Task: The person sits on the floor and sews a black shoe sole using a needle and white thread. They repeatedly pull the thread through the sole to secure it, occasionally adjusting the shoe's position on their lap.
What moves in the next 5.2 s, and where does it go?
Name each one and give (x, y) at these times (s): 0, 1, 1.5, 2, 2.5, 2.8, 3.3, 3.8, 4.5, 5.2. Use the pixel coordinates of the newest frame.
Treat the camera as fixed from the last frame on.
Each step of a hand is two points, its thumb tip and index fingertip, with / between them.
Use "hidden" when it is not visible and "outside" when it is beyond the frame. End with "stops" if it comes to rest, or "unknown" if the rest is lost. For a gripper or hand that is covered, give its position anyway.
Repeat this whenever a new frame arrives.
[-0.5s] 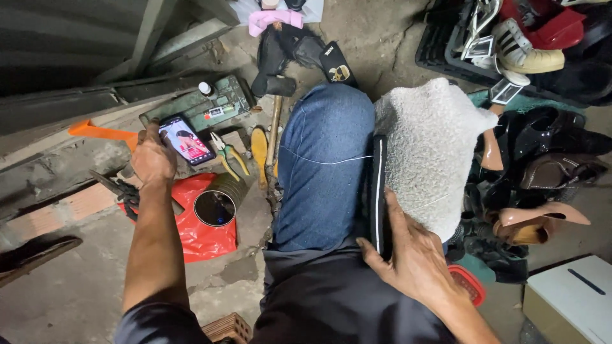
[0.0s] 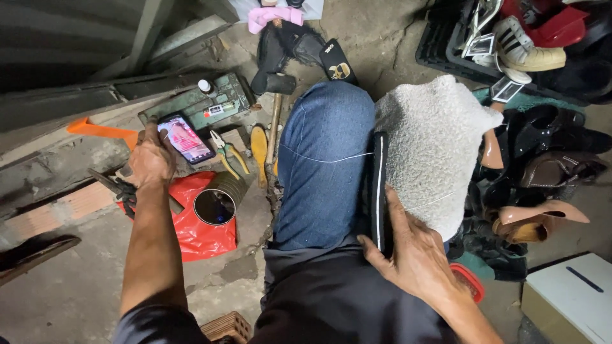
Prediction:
black shoe sole with white stitching: (380, 193) (441, 209) (487, 200) (486, 197) (481, 201) (483, 202) (485, 204) (483, 202) (481, 206) (473, 239)
white thread: (327, 161) (339, 146) (346, 150) (350, 157) (347, 162) (348, 163) (350, 166) (348, 165) (340, 160) (297, 163)
left hand: (162, 135)/(155, 119) (401, 226)/(426, 198) (421, 223)/(432, 205) (390, 217)/(409, 194) (401, 208)/(427, 190) (399, 208)/(427, 192) (395, 208)/(426, 195) (391, 208)/(427, 195) (390, 205)/(423, 190) (378, 196)/(417, 177)
right hand: (366, 242)/(395, 182) (497, 238)/(460, 199) (493, 208)/(461, 209) (507, 212)/(466, 218) (489, 214)/(474, 215) (489, 213)/(478, 214) (491, 216)/(481, 215) (489, 214)/(484, 215) (449, 215)/(450, 211) (437, 236)/(461, 197)

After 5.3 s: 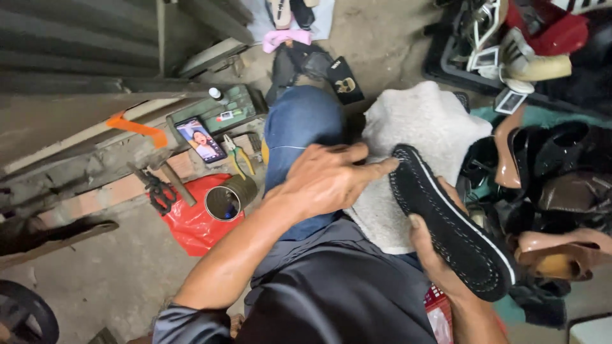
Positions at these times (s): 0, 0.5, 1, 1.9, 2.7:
black shoe sole with white stitching: (449, 224) (436, 224) (360, 230) (363, 224) (366, 211)
white thread: (287, 147) (291, 146) (339, 152) (379, 171) (321, 166)
left hand: (360, 180)/(392, 158) (367, 174)/(397, 158) (346, 180)/(355, 169) (351, 169)/(349, 177) (313, 184)/(279, 179)
right hand: (415, 222)/(436, 183) (402, 219)/(420, 179) (484, 192)/(521, 166) (386, 183)/(381, 170) (383, 183)/(369, 154)

